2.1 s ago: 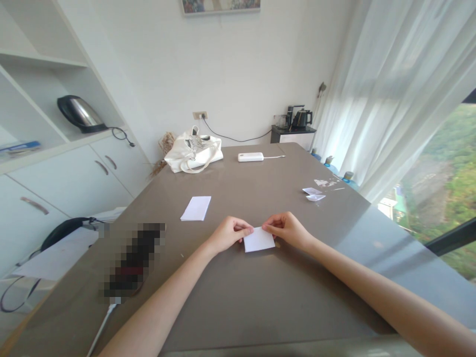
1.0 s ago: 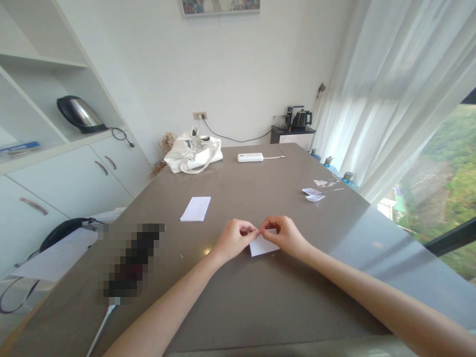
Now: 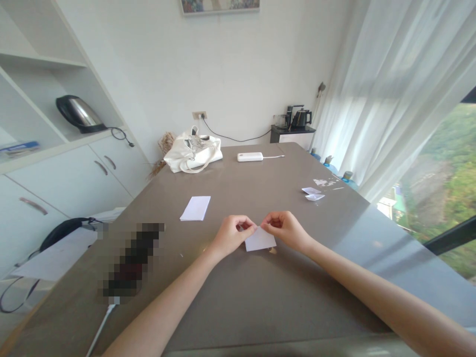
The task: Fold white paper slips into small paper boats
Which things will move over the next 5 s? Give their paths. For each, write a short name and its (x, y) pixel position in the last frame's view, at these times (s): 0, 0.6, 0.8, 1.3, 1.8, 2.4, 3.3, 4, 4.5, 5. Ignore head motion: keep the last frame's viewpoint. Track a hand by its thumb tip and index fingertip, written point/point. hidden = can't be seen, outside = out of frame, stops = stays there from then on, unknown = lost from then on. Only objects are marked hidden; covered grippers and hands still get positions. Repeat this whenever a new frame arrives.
folded white paper slip: (260, 239) (262, 234) (268, 226) (259, 229) (263, 232) (266, 235) (265, 232) (264, 231) (264, 229) (264, 225)
left hand: (256, 226)/(256, 231) (248, 223)/(249, 228) (240, 215)/(240, 220) (252, 221)/(249, 223) (256, 226)/(261, 223) (261, 228)/(259, 231) (259, 226)/(259, 227) (259, 225)/(257, 230) (264, 226)/(263, 240) (266, 229)/(265, 243)
right hand: (262, 225)/(264, 230) (265, 220)/(268, 225) (268, 215)/(272, 220) (262, 224)/(263, 225) (264, 224)/(262, 226) (263, 230)/(264, 232) (263, 222)/(262, 226) (263, 222)/(262, 227) (266, 219)/(264, 225) (267, 216)/(265, 221)

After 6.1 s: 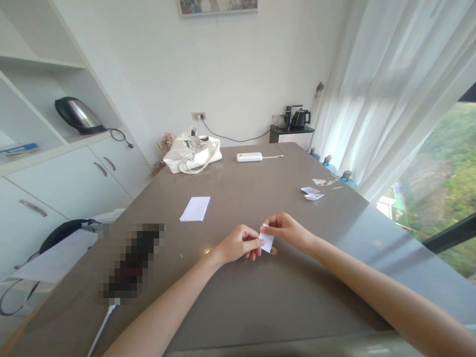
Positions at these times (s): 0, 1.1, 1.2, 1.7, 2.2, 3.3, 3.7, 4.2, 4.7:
folded white paper slip: (266, 239) (269, 232) (268, 231) (262, 234) (256, 226) (262, 231) stops
left hand: (267, 242)/(261, 256) (264, 232)/(262, 248) (263, 231)/(261, 248) (261, 226)/(258, 241) (257, 221)/(257, 221) (259, 222)/(265, 232) (255, 219)/(253, 215) (255, 223)/(258, 225) (262, 223)/(262, 229)
right hand: (260, 230)/(262, 236) (266, 219)/(268, 226) (266, 218)/(269, 226) (263, 222)/(262, 229) (264, 218)/(257, 221) (262, 224)/(260, 221) (260, 224)/(259, 227) stops

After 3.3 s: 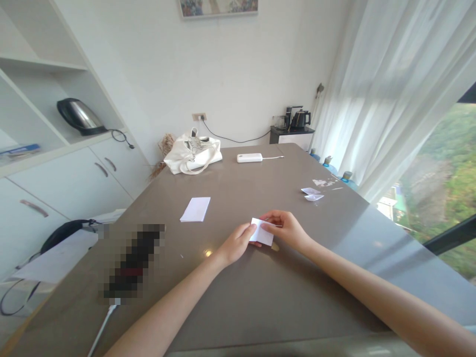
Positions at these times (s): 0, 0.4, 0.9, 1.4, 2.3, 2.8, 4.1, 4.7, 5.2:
left hand: (258, 223)/(264, 233) (255, 221)/(253, 216) (255, 224)/(257, 226) (262, 225)/(262, 230) (263, 230)/(260, 236) (264, 229)/(260, 239) (264, 231)/(257, 240) (259, 224)/(258, 231) (257, 220)/(259, 227)

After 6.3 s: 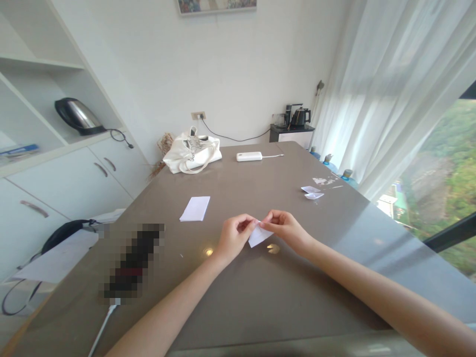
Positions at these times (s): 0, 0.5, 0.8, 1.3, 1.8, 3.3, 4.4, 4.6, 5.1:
left hand: (258, 221)/(259, 228) (258, 222)/(260, 228) (258, 223)/(260, 229) (260, 223)/(261, 228) (259, 222)/(259, 227) (259, 223)/(257, 227) (257, 220)/(251, 228) (259, 221)/(254, 229) (258, 226)/(257, 214)
right hand: (261, 223)/(265, 226) (260, 226)/(264, 228) (260, 225)/(265, 227) (261, 225)/(264, 221) (261, 226)/(264, 221) (260, 227)/(264, 234) (259, 239)/(256, 225) (259, 240)/(255, 231) (263, 234)/(259, 226)

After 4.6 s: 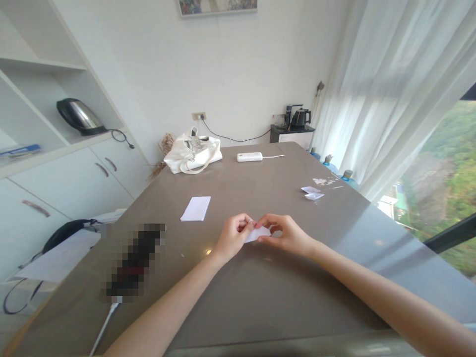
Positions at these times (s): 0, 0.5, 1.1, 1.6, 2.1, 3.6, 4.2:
folded white paper slip: (257, 232) (259, 227) (257, 222) (258, 222) (258, 223) (259, 229) (260, 223)
left hand: (259, 221)/(255, 229) (259, 226)/(258, 214) (261, 232)/(258, 219) (261, 231)/(259, 218) (260, 231)/(260, 220) (264, 227)/(260, 225) (257, 221)/(254, 220)
right hand: (259, 240)/(256, 231) (263, 234)/(259, 226) (263, 231)/(259, 222) (265, 231)/(260, 221) (265, 226)/(260, 220) (262, 222)/(267, 215) (268, 216)/(267, 210)

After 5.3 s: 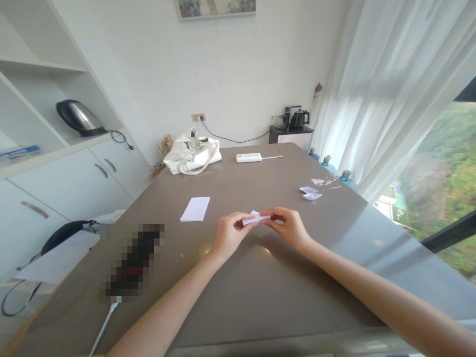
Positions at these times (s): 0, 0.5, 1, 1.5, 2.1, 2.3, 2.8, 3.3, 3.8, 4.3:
folded white paper slip: (256, 218) (257, 223) (257, 228) (258, 225) (258, 229) (260, 224) (255, 230) (258, 227) (258, 226) (261, 222)
left hand: (257, 224)/(256, 219) (257, 224)/(257, 226) (258, 224)/(257, 230) (254, 221)/(253, 228) (258, 224)/(257, 230) (257, 224)/(257, 234) (257, 223)/(260, 229) (261, 227)/(259, 227) (261, 226)/(258, 223) (262, 225)/(258, 222)
right hand: (262, 220)/(260, 216) (260, 221)/(260, 224) (260, 220)/(260, 227) (263, 216)/(264, 223) (262, 218)/(261, 226) (265, 213)/(264, 222) (263, 217)/(263, 224) (260, 224)/(259, 213) (260, 222)/(261, 214) (260, 225)/(264, 218)

